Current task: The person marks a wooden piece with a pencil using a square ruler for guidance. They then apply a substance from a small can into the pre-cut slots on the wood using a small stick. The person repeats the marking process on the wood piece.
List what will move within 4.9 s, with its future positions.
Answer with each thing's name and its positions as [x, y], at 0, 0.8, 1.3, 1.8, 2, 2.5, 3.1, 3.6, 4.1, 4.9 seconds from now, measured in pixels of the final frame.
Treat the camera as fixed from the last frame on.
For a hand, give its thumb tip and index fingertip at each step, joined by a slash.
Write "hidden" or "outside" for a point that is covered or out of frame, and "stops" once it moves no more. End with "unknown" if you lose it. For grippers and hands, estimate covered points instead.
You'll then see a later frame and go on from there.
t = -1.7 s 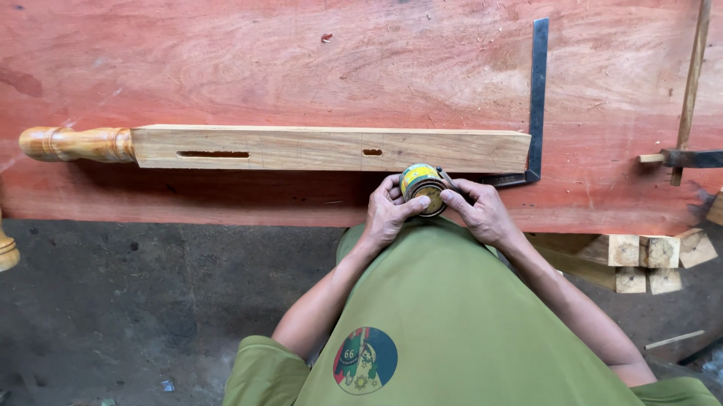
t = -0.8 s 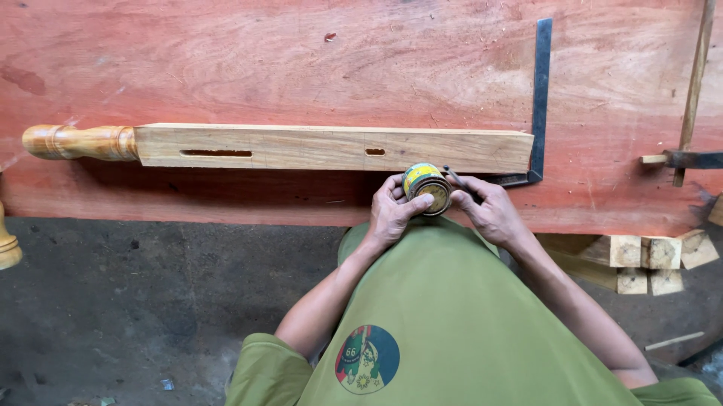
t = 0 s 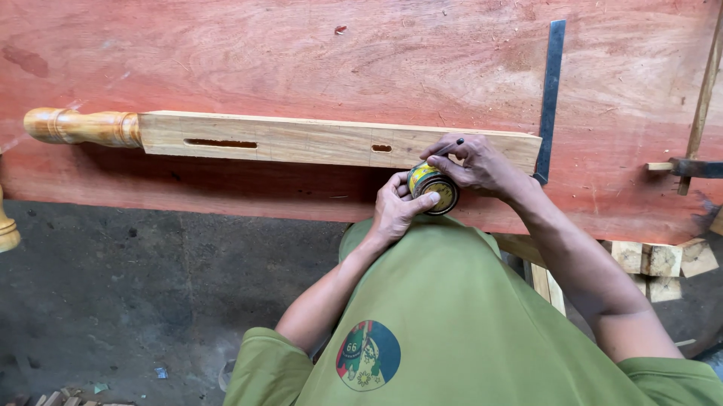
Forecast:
small yellow-labelled tin can: [432, 188] [432, 187] [433, 187] [432, 189] [433, 190] [432, 186] [502, 203] [598, 222] [580, 206] [582, 208]
thin dark pencil: [451, 147] [457, 149] [464, 157] [449, 152] [442, 152] [463, 155] [556, 195] [623, 224] [605, 206] hidden
slotted wooden leg with turned end: [300, 140] [300, 140] [300, 140] [300, 140] [300, 140] [300, 140] [300, 140] [322, 169] [320, 162] [312, 154]
left hand: [437, 195]/[422, 177] [437, 196]/[421, 177] [436, 195]/[421, 177] [436, 195]/[420, 176] [436, 195]/[420, 175] [435, 195]/[420, 177] [415, 192]/[407, 146] [316, 176]/[333, 163] [311, 170]/[327, 154] [295, 170]/[314, 140]
right hand: [429, 158]/[420, 155] [440, 155]/[432, 153] [446, 157]/[439, 158] [431, 159]/[424, 159] [427, 160]/[420, 161] [446, 159]/[438, 157] [493, 227]/[529, 189] [585, 224]/[628, 231] [570, 209]/[610, 210] [517, 217]/[575, 171]

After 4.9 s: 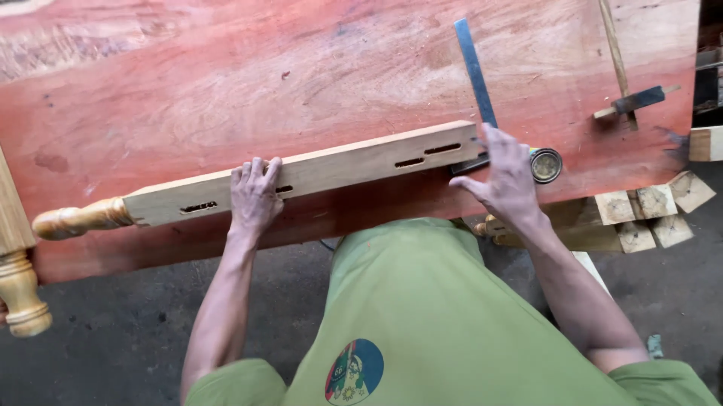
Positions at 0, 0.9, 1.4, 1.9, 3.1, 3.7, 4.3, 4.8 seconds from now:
slotted wooden leg with turned end: [282, 180] [249, 49] [301, 92] [321, 123] [313, 135] [311, 143] [320, 136] [323, 135]
wooden marking gauge with long beam: [633, 100] [633, 100] [623, 105] hidden [378, 292] [358, 234] [346, 212] [379, 288]
left hand: [269, 197]/[277, 165] [252, 76]/[277, 53] [267, 117]/[256, 74] [347, 224]/[341, 220] [322, 241]/[327, 219] [321, 245]/[330, 219] [327, 236]/[334, 218] [326, 239]/[333, 218]
right hand: [460, 178]/[491, 123] [571, 146]/[581, 141] [635, 111]/[623, 97] [696, 187]/[675, 174] [380, 308]/[378, 266] [360, 244]/[357, 208] [352, 221]/[347, 187] [386, 302]/[382, 263]

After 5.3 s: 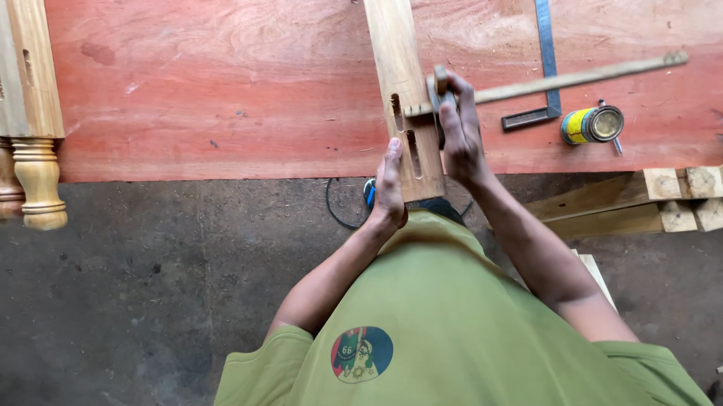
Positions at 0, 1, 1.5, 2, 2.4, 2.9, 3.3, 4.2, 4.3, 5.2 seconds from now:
small yellow-labelled tin can: [592, 125] [592, 125] [592, 125] [592, 125] [592, 125] [535, 121] [359, 177] [340, 172] [351, 176] [343, 176]
thin dark pencil: [617, 144] [617, 144] [617, 144] [617, 144] [553, 144] [456, 145] [362, 145] [351, 146] [349, 155] [355, 152]
slotted wooden leg with turned end: [393, 56] [351, 61] [344, 43] [396, 42] [396, 46] [406, 47] stops
wooden marking gauge with long beam: [443, 104] [648, 119] [704, 123] [712, 117] stops
left hand: [395, 144]/[396, 134] [339, 174]/[354, 183] [380, 65]/[325, 54] [399, 99]/[370, 73] [394, 109]/[346, 85] [346, 182]/[335, 183] [367, 182]/[337, 170] [338, 175]/[307, 175] [342, 172]/[316, 142] [340, 178]/[317, 173]

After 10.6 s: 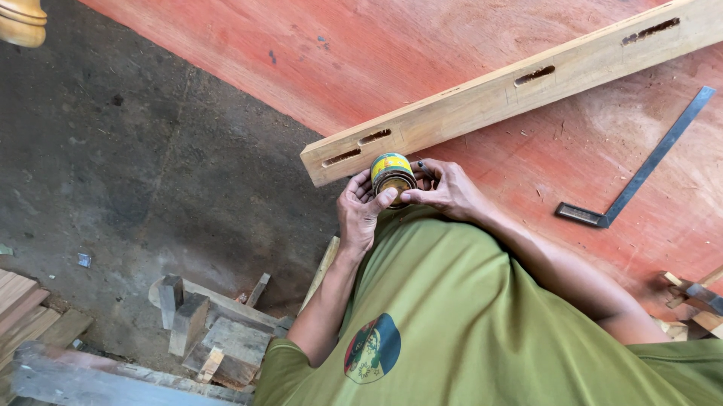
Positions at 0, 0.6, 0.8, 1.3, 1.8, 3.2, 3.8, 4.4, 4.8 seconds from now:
small yellow-labelled tin can: [393, 179] [393, 179] [393, 180] [393, 182] [393, 181] [717, 218] [691, 230] stops
thin dark pencil: [420, 169] [461, 149] [429, 146] [418, 147] [420, 151] hidden hidden [539, 162] hidden
slotted wooden leg with turned end: [534, 82] [534, 82] [534, 82] [534, 82] [534, 82] [534, 82] [524, 58] [527, 108] [575, 175]
left hand: [396, 190]/[373, 169] [396, 188]/[374, 169] [395, 188]/[374, 169] [394, 187]/[373, 167] [394, 188]/[373, 169] [382, 204]/[350, 198] [321, 142]/[334, 150] [350, 220]/[303, 151] [369, 208]/[355, 114]
right hand: [404, 199]/[406, 172] [458, 144]/[443, 148] [432, 145]/[423, 146] [416, 144]/[405, 143] [418, 148]/[408, 148] [706, 223]/outside [679, 186]/[676, 188] [600, 111]/[579, 116] [621, 218]/[640, 178]

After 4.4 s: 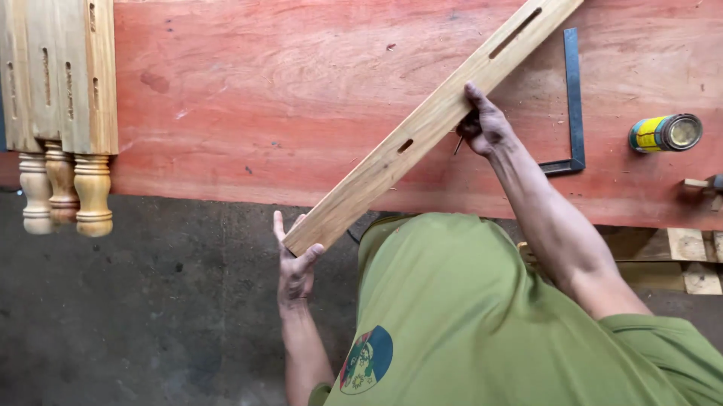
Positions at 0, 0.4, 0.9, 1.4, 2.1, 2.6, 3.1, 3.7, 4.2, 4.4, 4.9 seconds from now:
thin dark pencil: [459, 143] hidden hidden hidden hidden hidden hidden [599, 138] hidden hidden hidden
slotted wooden leg with turned end: [441, 115] [508, 140] [581, 265] [620, 318] [613, 293] [647, 289] [642, 268] [642, 268] hidden hidden hidden
slotted wooden leg with turned end: [96, 68] [96, 68] [96, 68] [96, 68] [96, 68] [96, 68] [96, 68] [96, 68] [96, 68] outside outside
left hand: [324, 247]/[276, 215] [325, 228]/[287, 169] [420, 211]/[435, 132] outside [696, 331]/[706, 301] [681, 318]/[703, 296] [631, 278]/[668, 270] [398, 205]/[385, 191] [146, 124]/[110, 117] [103, 94]/[80, 90] [136, 94]/[117, 99]
right hand: [467, 87]/[466, 98] [553, 149]/[546, 113] [643, 301]/[640, 268] [651, 353]/[629, 328] [605, 305]/[598, 297] [596, 282]/[595, 284] [656, 311]/[637, 315] [598, 154]/[602, 134] [495, 118]/[513, 99] [501, 122]/[522, 105] [525, 135]/[545, 121]

